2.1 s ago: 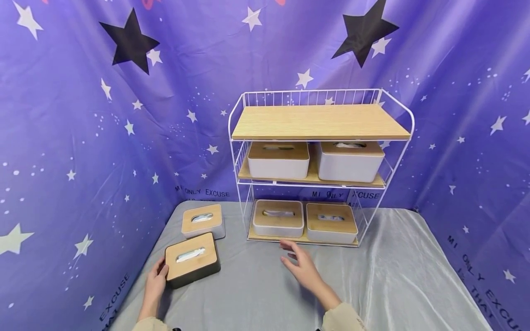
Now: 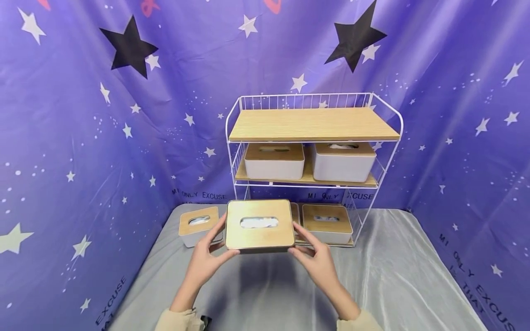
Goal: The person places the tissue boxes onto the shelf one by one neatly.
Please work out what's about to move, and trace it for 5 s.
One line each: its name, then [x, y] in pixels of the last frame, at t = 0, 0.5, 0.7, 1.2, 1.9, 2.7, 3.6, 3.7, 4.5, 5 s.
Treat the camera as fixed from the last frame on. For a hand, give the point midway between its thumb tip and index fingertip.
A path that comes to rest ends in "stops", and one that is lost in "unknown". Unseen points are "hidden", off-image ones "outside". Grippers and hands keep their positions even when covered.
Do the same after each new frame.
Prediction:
black tissue box with wooden lid: [259, 227] [267, 147] [269, 115] [274, 111] [275, 115] stops
white tissue box with wooden lid: [200, 225] [200, 225] [200, 225] [200, 225] [200, 225] [200, 225] [200, 225] [200, 225] [202, 221] [204, 236]
left hand: [235, 233] [233, 153] [235, 116] [246, 105] [248, 112] [244, 159] [194, 211] [190, 214] [193, 235] [193, 247]
right hand: [295, 237] [313, 159] [316, 122] [312, 105] [310, 117] [277, 172] [271, 230] [274, 234] [281, 244] [282, 245]

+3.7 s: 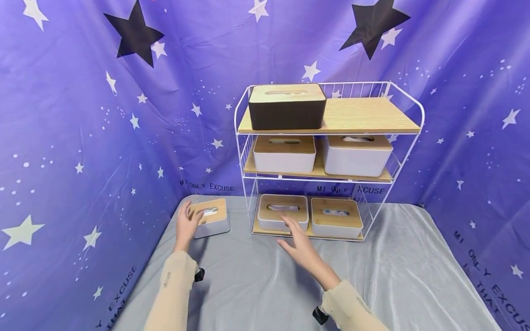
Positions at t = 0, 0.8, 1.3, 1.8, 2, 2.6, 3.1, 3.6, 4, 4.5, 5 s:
white tissue box with wooden lid: [210, 217] [212, 219] [214, 235] [237, 247] [249, 251] [289, 255] [306, 238] [330, 204] [347, 174] [374, 131] hidden
left hand: [199, 207] [201, 227] [201, 239] [219, 246] [230, 249] [258, 249] [277, 233] [299, 204] [317, 172] [340, 129] unknown
right hand: [283, 229] [290, 239] [291, 240] [282, 242] [282, 242] [305, 243] [326, 232] [361, 205] [384, 177] [419, 132] unknown

